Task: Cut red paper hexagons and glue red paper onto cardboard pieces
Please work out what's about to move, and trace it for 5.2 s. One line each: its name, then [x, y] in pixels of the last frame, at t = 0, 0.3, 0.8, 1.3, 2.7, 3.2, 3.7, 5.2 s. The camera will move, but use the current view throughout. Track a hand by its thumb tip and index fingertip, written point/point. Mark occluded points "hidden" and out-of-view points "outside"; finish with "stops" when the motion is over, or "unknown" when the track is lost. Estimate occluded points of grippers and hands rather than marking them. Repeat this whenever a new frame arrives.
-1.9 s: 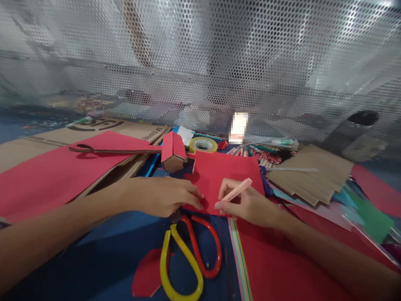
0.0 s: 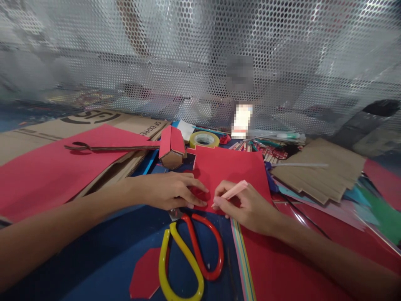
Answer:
left hand: [191, 204]/[206, 210] [193, 209]/[207, 214] [192, 209]/[208, 213] [192, 213]/[207, 212] [189, 219]/[202, 214] [190, 219]/[202, 215] [191, 219]/[202, 215] [193, 224]/[204, 216]
right hand: [214, 200]/[219, 208] [214, 203]/[217, 209] [214, 201]/[217, 206] [212, 203]/[218, 207] [213, 208]/[213, 209] [214, 204]/[217, 208] [216, 200]/[222, 206] [219, 193]/[224, 200]

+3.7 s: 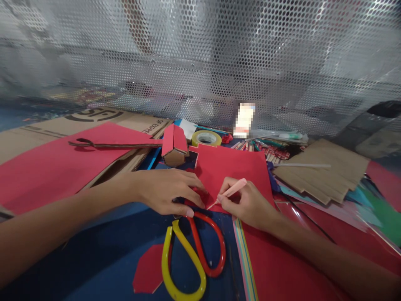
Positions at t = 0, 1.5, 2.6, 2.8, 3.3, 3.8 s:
left hand: [193, 216]/[205, 212] [195, 221]/[206, 213] [198, 220]/[215, 209] stops
right hand: [218, 198]/[224, 204] [221, 191]/[226, 198] [221, 189]/[225, 196] [221, 189]/[224, 196] [219, 188]/[223, 195] [218, 188]/[221, 194]

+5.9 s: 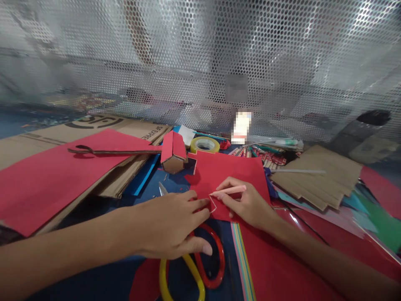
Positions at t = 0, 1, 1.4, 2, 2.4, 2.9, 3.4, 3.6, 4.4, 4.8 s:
pink marker pen: [229, 191] [227, 192] [226, 191] [227, 190] [226, 190] [222, 190] [221, 189] [221, 190] [220, 189] [217, 185]
left hand: [211, 250]/[215, 217] [217, 246]/[206, 221] [216, 247]/[206, 222] [213, 245]/[203, 222] [214, 247]/[204, 224] [213, 246]/[211, 217] [213, 248]/[209, 218] [213, 247]/[209, 218] [215, 248]/[204, 223] [224, 251]/[207, 215]
right hand: [216, 192]/[218, 198] [214, 194]/[213, 197] [215, 193]/[210, 197] [215, 193]/[210, 197] [214, 192]/[211, 196] [212, 192]/[207, 194] [210, 192]/[205, 194] [210, 191]/[206, 194] [210, 191]/[205, 193] [207, 187]/[207, 190]

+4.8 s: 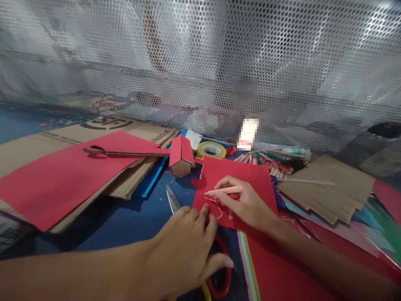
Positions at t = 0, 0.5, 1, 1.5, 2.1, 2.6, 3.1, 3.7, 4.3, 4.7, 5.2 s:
pink marker pen: [224, 191] [216, 197] [216, 196] [219, 193] [224, 189] [225, 188] [235, 185] [216, 207] [215, 212] [218, 211] [218, 210]
left hand: [231, 260]/[213, 221] [231, 268]/[214, 220] [231, 272]/[214, 222] [230, 271]/[215, 222] [229, 272]/[215, 222] [196, 229]/[191, 235] [192, 211]/[203, 217] [183, 197]/[198, 200] stops
right hand: [215, 192]/[215, 196] [204, 200]/[202, 204] [206, 198]/[202, 203] [212, 195]/[207, 201] [215, 190]/[214, 196] [217, 190]/[216, 196] [226, 185]/[228, 194] [213, 212]/[201, 209] [211, 217]/[200, 213] [214, 215]/[204, 216] [214, 214]/[207, 215]

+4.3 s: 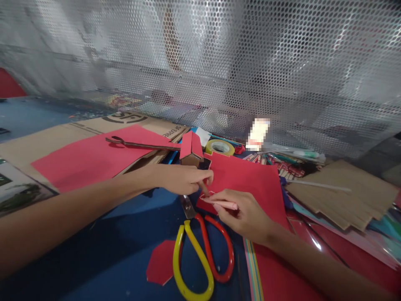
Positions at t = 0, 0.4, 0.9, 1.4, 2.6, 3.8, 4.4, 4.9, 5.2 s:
pink marker pen: [221, 203] [224, 203] [224, 201] [228, 203] [220, 205] [277, 156] [268, 174] [281, 186] [279, 185]
left hand: [190, 188]/[204, 190] [190, 188]/[205, 190] [190, 188]/[205, 191] [190, 188]/[206, 192] [190, 188]/[205, 191] [205, 200]/[215, 192] [207, 177]/[209, 177] [205, 185]/[206, 182] [201, 187]/[204, 183]
right hand: [217, 207]/[207, 203] [220, 206]/[211, 206] [220, 205]/[213, 205] [222, 208]/[218, 210] [215, 207]/[206, 203] [265, 157]/[251, 164] [264, 181]/[254, 169] [276, 194]/[267, 178] [273, 196]/[265, 179]

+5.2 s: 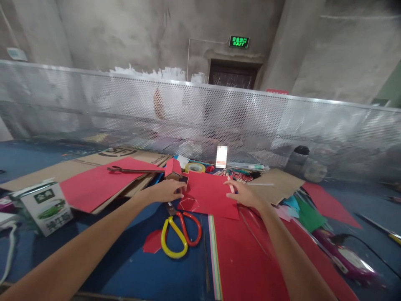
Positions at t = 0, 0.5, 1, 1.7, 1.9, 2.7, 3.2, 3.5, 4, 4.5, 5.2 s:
pink marker pen: [231, 186] [229, 178] [239, 165] [255, 163] [259, 163] [244, 164] [221, 181] hidden hidden hidden hidden
red paper sheet with notched edge: [211, 195] [209, 195] [216, 179] [224, 169] [226, 167] [208, 179] [181, 153] [187, 157] [200, 162] [203, 158] [199, 166]
left hand: [181, 196]/[184, 193] [184, 194]/[184, 193] [185, 190]/[184, 190] [193, 199]/[193, 186] [193, 199]/[193, 189] [192, 182]/[194, 181] [179, 166]/[180, 163] [183, 169]/[183, 167] [192, 177]/[191, 178] [197, 182]/[197, 183] [204, 188]/[203, 186]
right hand: [229, 194]/[224, 185] [226, 190]/[221, 176] [235, 174]/[230, 163] [245, 169]/[248, 158] [247, 168]/[253, 158] [232, 173]/[237, 160] [224, 177]/[217, 180] [200, 198]/[197, 199] [215, 178]/[220, 186] [217, 176]/[219, 182] [211, 180]/[214, 186]

